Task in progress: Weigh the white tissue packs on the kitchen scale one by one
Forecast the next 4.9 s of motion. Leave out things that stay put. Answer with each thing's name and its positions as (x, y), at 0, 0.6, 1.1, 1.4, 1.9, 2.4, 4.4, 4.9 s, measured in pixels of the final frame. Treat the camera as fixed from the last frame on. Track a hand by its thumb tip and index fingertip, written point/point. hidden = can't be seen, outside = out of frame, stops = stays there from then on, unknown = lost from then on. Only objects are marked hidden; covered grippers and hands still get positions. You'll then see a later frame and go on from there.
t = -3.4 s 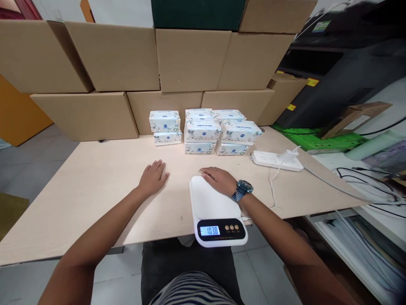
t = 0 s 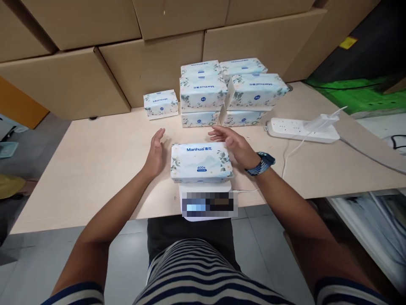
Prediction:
white floral tissue pack: (201, 161) (201, 161) (201, 161) (201, 161) (201, 161) (201, 161) (111, 83) (154, 122)
left hand: (154, 142)/(165, 129) (172, 153)/(178, 137) (174, 152)/(178, 138) (162, 148)/(177, 138) (158, 143)/(176, 139) (158, 143)/(175, 140) (66, 107)/(71, 80) unknown
right hand: (227, 137)/(208, 128) (222, 135)/(207, 132) (222, 133)/(207, 139) (231, 125)/(211, 134) (231, 120)/(216, 132) (219, 136)/(215, 133) (138, 103)/(129, 66) (153, 133)/(152, 123)

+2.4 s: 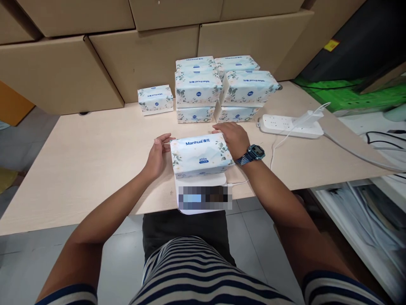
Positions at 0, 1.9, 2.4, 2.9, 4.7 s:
white floral tissue pack: (200, 155) (104, 73) (149, 118) (155, 123) (155, 123)
white floral tissue pack: (155, 100) (155, 100) (155, 100) (140, 97) (134, 89)
left hand: (153, 138)/(171, 135) (55, 94)/(60, 68) unknown
right hand: (214, 132)/(210, 129) (133, 95)/(123, 56) (148, 129)/(147, 119) (146, 80)/(157, 81) (141, 71)/(154, 92)

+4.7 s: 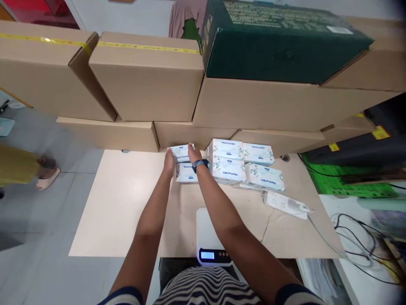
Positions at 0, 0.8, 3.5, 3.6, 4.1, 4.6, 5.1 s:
white floral tissue pack: (181, 153) (244, 267) (212, 303) (201, 256) (195, 208) (193, 194) (192, 183)
right hand: (189, 139)/(191, 147) (236, 257)/(257, 236) (203, 220)/(212, 198) (196, 200)/(202, 182) (188, 185)/(182, 170) (188, 179)/(181, 166) (188, 169)/(182, 155)

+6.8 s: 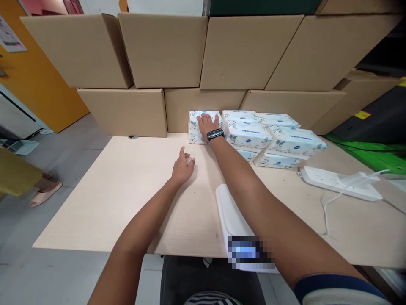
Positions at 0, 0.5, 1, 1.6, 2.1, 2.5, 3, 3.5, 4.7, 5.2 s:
white floral tissue pack: (247, 136) (247, 136) (247, 136) (246, 129) (295, 149) (268, 197) (270, 199) (270, 199) (207, 158) (192, 152)
left hand: (192, 158)/(183, 146) (192, 159)/(184, 147) (197, 148)/(189, 137) (230, 132)/(215, 124) (269, 191)/(241, 144) (236, 228)/(218, 190) (209, 190)/(207, 165) (206, 195)/(210, 166) (184, 163)/(165, 144) (179, 157)/(177, 151)
right hand: (201, 135)/(196, 117) (203, 136)/(196, 117) (228, 116)/(239, 95) (259, 134)/(261, 130) (328, 207)/(317, 161) (321, 258)/(299, 211) (312, 239)/(318, 199) (330, 245)/(328, 202) (223, 179)/(226, 150) (197, 165)/(191, 149)

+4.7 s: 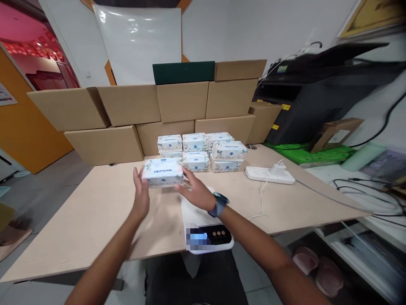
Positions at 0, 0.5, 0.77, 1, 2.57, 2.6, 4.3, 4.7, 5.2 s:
white floral tissue pack: (163, 171) (162, 170) (166, 165) (166, 164) (170, 161) stops
white floral tissue pack: (195, 162) (195, 162) (195, 162) (195, 162) (198, 153) (198, 150) (206, 191) stops
left hand: (144, 176)/(136, 166) (152, 175)/(152, 172) (158, 182)/(156, 174) (158, 181)/(156, 173) (188, 156)/(184, 150) (188, 155)/(184, 149) unknown
right hand: (174, 183)/(178, 164) (167, 180)/(161, 168) (169, 171)/(163, 164) (167, 169)/(165, 160) (208, 158)/(211, 148) (210, 159)/(213, 146) (228, 166)/(218, 157) (227, 167)/(220, 157) (226, 166)/(225, 155)

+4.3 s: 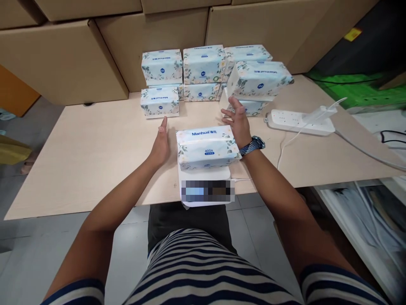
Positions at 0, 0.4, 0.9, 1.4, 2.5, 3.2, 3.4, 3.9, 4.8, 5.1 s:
white floral tissue pack: (207, 147) (207, 147) (207, 147) (207, 147) (207, 147) (189, 98) (149, 43) (147, 86) (148, 82) (148, 82)
right hand: (243, 108)/(229, 94) (241, 109)/(233, 92) (240, 108)/(240, 90) (233, 111)/(239, 90) (250, 96)/(246, 83) (214, 121)/(231, 80) (168, 69)/(199, 22) (155, 95)/(164, 67) (210, 118)/(227, 91) (212, 116)/(229, 92)

